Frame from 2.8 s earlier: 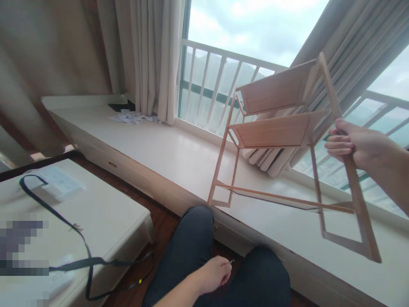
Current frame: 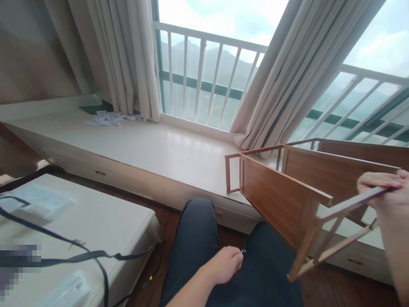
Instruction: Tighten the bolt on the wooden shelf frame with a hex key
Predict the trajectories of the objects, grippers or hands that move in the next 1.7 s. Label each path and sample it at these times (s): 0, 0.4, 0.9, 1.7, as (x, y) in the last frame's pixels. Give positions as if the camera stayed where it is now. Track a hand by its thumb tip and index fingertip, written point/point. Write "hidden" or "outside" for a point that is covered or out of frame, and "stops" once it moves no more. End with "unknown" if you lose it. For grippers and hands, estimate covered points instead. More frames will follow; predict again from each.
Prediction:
wooden three-tier shelf frame: (316, 183) (296, 179) (289, 169) (280, 155)
small metal hex key: (243, 252) (244, 251) (239, 241) (240, 241)
left hand: (240, 257)/(238, 269) (241, 257)/(238, 267) (238, 244)/(236, 256) (240, 243)/(237, 256)
right hand: (396, 168)/outside (351, 174)/(363, 177) unknown

